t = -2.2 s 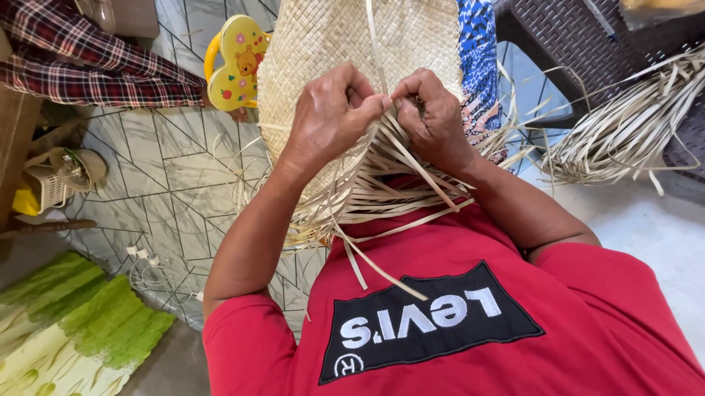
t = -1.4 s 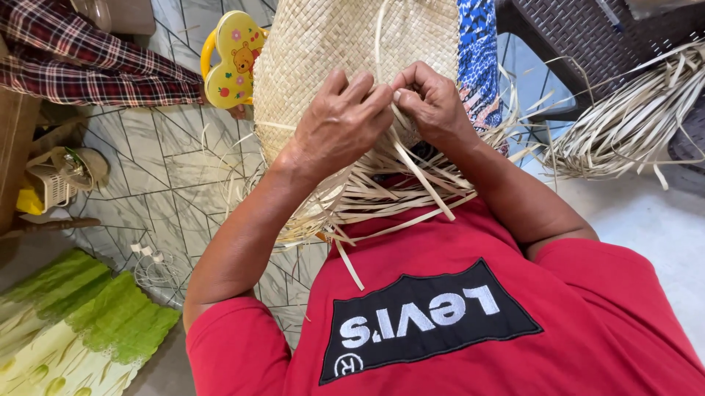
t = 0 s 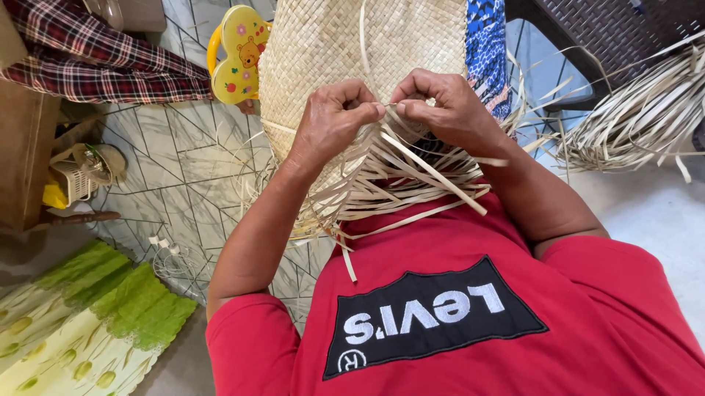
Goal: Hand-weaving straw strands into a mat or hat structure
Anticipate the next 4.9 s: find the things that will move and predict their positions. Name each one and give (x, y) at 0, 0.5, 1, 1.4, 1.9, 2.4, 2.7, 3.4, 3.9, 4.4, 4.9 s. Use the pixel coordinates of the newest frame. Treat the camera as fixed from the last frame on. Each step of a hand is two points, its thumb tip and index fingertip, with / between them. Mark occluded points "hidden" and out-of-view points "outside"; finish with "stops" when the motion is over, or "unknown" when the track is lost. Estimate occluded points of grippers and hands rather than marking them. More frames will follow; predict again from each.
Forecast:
left hand: (381, 107)/(371, 118) (383, 100)/(355, 114) (380, 94)/(353, 119) (375, 100)/(356, 121) (379, 107)/(360, 119) (381, 101)/(378, 107) (385, 99)/(380, 106) (385, 104)/(364, 110) (389, 107)/(378, 117) (385, 103)/(374, 114) (391, 102)/(386, 112)
right hand: (400, 106)/(395, 107) (397, 99)/(392, 100) (403, 105)/(394, 100) (399, 99)/(394, 102) (399, 99)/(397, 105) (405, 97)/(397, 97) (402, 97)/(394, 99) (400, 101)/(396, 104) (404, 104)/(395, 103) (405, 100)/(398, 103) (398, 92)/(402, 101)

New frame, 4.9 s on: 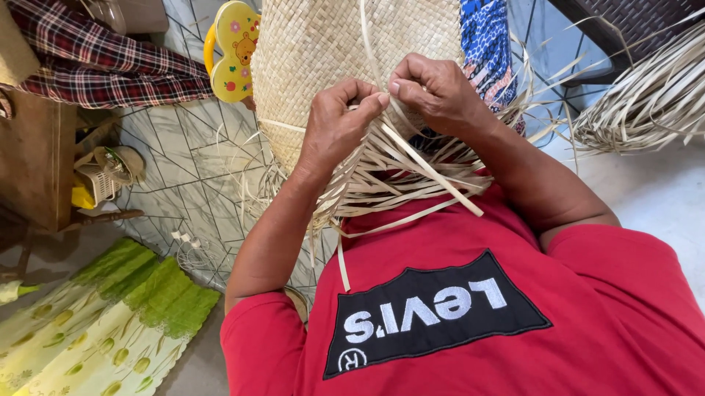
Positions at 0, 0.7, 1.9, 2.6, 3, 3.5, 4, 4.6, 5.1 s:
woven straw mat with loose strands: (357, 79) (355, 79) (356, 75) (354, 79) (357, 79) (357, 80) (354, 74) (348, 75) (340, 78)
left hand: (385, 95)/(380, 106) (387, 93)/(389, 98) (394, 98)/(394, 101) (389, 94)/(387, 102) (393, 100)/(392, 108) (400, 104)/(393, 112) (385, 99)/(381, 105) (370, 107)/(375, 105) (375, 106)/(377, 104)
right hand: (393, 84)/(398, 93) (395, 115)/(403, 114) (404, 85)/(415, 88) (403, 95)/(403, 100) (396, 77)/(388, 82) (370, 56)/(362, 60) unknown

